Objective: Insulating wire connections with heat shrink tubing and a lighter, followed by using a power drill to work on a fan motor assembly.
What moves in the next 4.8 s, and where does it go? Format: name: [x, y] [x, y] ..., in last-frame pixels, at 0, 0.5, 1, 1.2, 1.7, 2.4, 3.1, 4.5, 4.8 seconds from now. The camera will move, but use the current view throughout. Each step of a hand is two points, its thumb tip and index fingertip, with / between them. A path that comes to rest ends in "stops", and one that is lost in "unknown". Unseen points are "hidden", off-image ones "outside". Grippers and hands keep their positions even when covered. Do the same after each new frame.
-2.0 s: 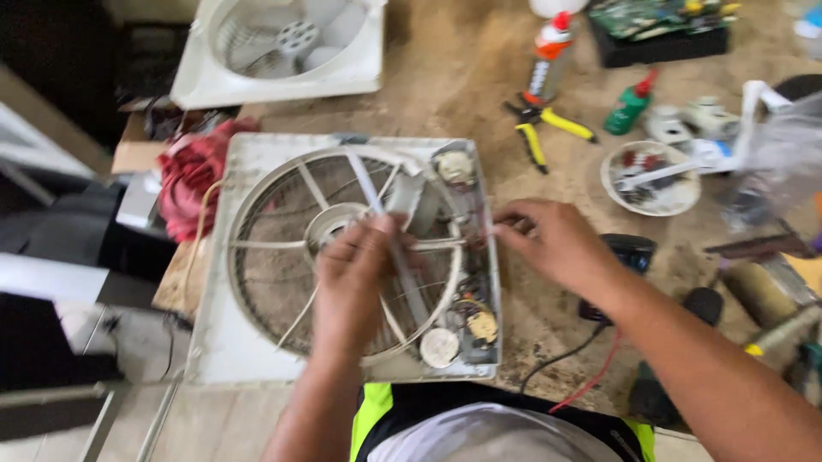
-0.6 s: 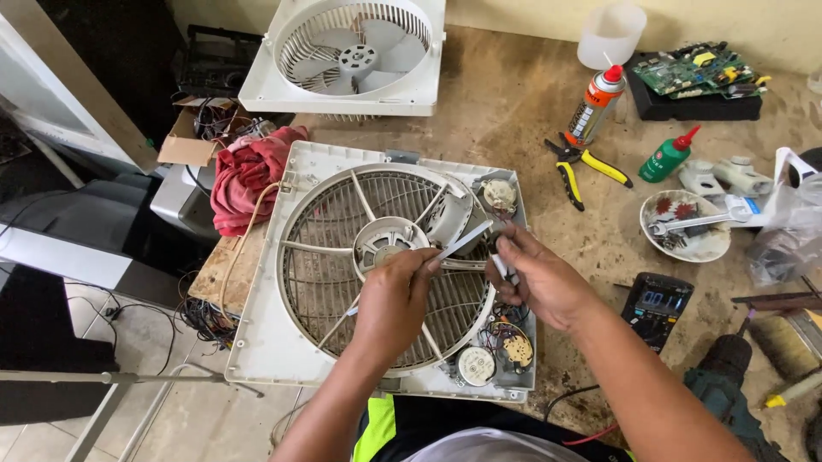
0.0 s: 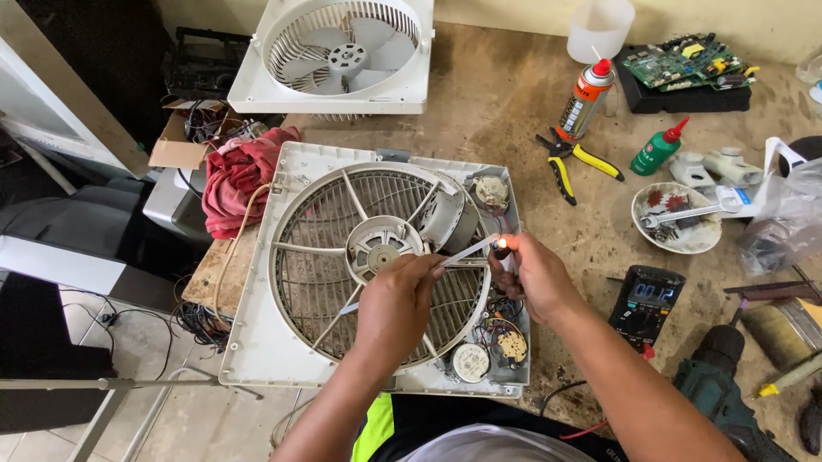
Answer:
translucent glue stick: [421, 272] [427, 270] [516, 256] [522, 256] [507, 228] [483, 233] stops
white and black lighter: [505, 258] [513, 262] [552, 280] [557, 276] [561, 258] [557, 262] stops
left hand: [437, 266]/[442, 263] [446, 266]/[449, 259] [537, 265]/[531, 258] [549, 264]/[538, 265] [529, 226]/[527, 220] [514, 238]/[518, 230] stops
right hand: [504, 235]/[500, 269] [520, 235]/[509, 268] [616, 268]/[535, 274] [625, 266]/[535, 259] [581, 234]/[548, 250] [567, 244]/[545, 262] stops

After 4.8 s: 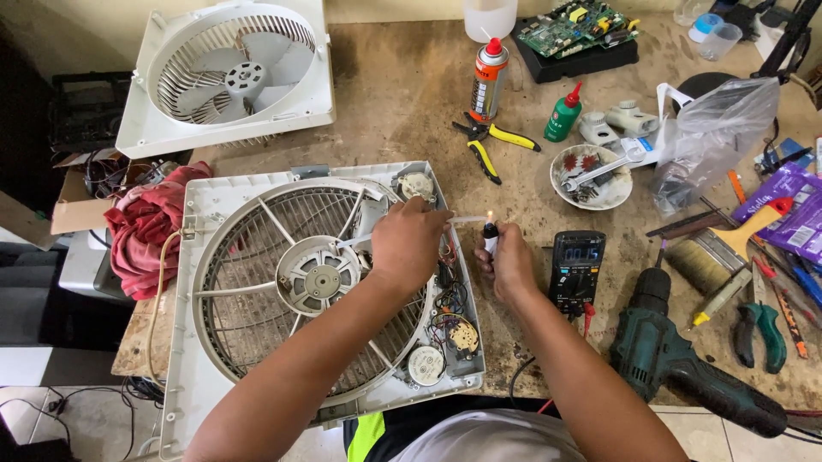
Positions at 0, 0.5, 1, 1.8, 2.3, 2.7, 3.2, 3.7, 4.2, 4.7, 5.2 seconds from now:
translucent glue stick: [415, 228] [415, 227] [416, 228] [417, 234] [420, 233] [432, 223] [440, 235] [399, 377] [357, 334] [343, 326] [342, 327]
white and black lighter: [491, 243] [490, 241] [491, 241] [491, 241] [493, 241] [601, 204] [587, 198] [587, 198] hidden hidden hidden
left hand: [444, 229]/[447, 223] [444, 227]/[442, 223] [448, 226]/[440, 225] [448, 230]/[445, 227] [451, 226]/[446, 226] [450, 213]/[453, 214] [435, 219]/[450, 213] [369, 344]/[389, 328] [266, 383]/[260, 360] [147, 426]/[121, 425] [175, 404]/[147, 406]
right hand: [501, 221]/[481, 242] [501, 221]/[482, 243] [501, 221]/[482, 244] [501, 220]/[483, 243] [497, 221]/[483, 240] [607, 183]/[616, 185] [589, 164]/[594, 157] [398, 377]/[367, 375] [338, 326]/[328, 322] [321, 318]/[312, 317] [322, 320]/[313, 319]

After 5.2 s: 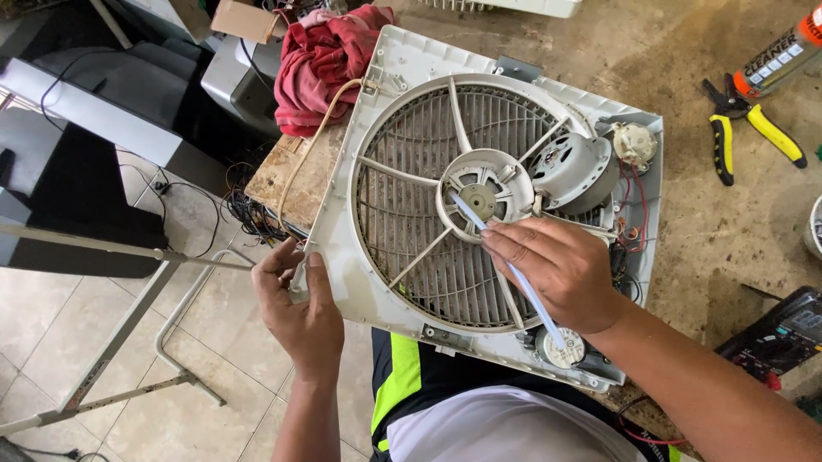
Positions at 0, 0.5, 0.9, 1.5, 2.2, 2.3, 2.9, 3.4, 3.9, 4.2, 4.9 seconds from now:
translucent glue stick: [512, 266] [505, 269] [500, 279] [476, 282] [479, 273] [479, 273] [506, 265] [508, 266] [525, 257] [529, 253] [536, 248]
left hand: [314, 255]/[290, 244] [314, 257]/[294, 245] [312, 260]/[299, 246] [315, 260]/[302, 248] stops
right hand: [493, 247]/[484, 241] [492, 252]/[481, 244] [482, 257]/[474, 250] [474, 259]/[454, 249] [474, 247]/[458, 235] [474, 247]/[458, 233] [470, 231]/[465, 219] [466, 225]/[466, 212] [482, 220]/[481, 208] [483, 216]/[482, 206] [485, 210]/[484, 199]

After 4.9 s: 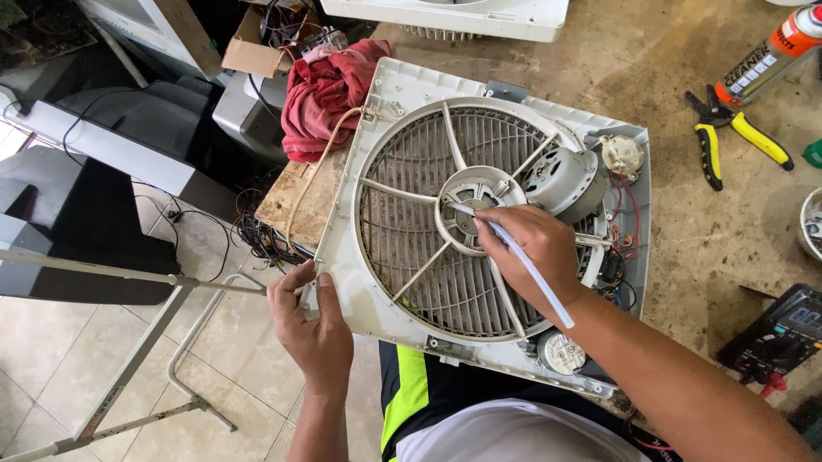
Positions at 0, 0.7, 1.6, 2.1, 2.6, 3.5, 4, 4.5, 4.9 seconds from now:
translucent glue stick: [523, 257] [516, 250] outside outside outside outside stops
round grey metal fan motor: [564, 181] [564, 181] [564, 181] [564, 181] [564, 181] [566, 185] [499, 210] [479, 223] [477, 220]
white square fan housing with grille and wiring: [475, 216] [475, 216] hidden hidden [468, 218] [472, 227] [469, 232] stops
right hand: [479, 224]/[476, 214] [475, 223]/[471, 213] outside outside outside [563, 224]/[583, 164] [545, 222]/[482, 187] [519, 206]/[456, 217] [512, 243]/[454, 190]

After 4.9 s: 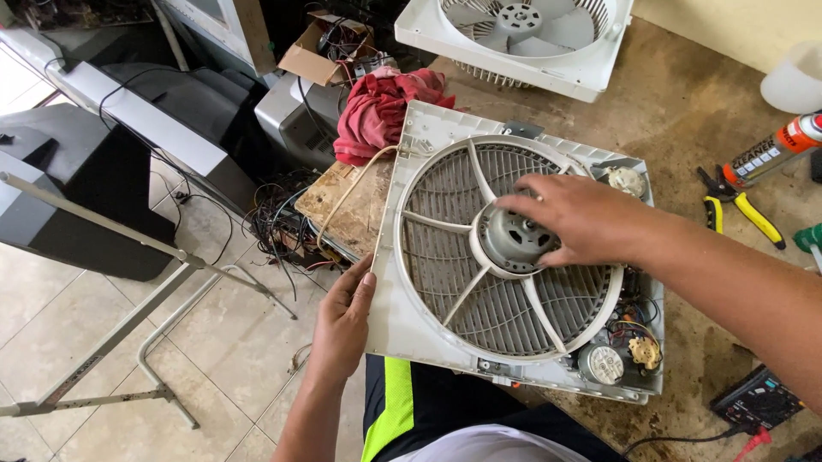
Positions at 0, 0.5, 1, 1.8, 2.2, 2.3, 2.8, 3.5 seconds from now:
right hand: [550, 262]/[503, 205] [530, 269]/[507, 202] stops

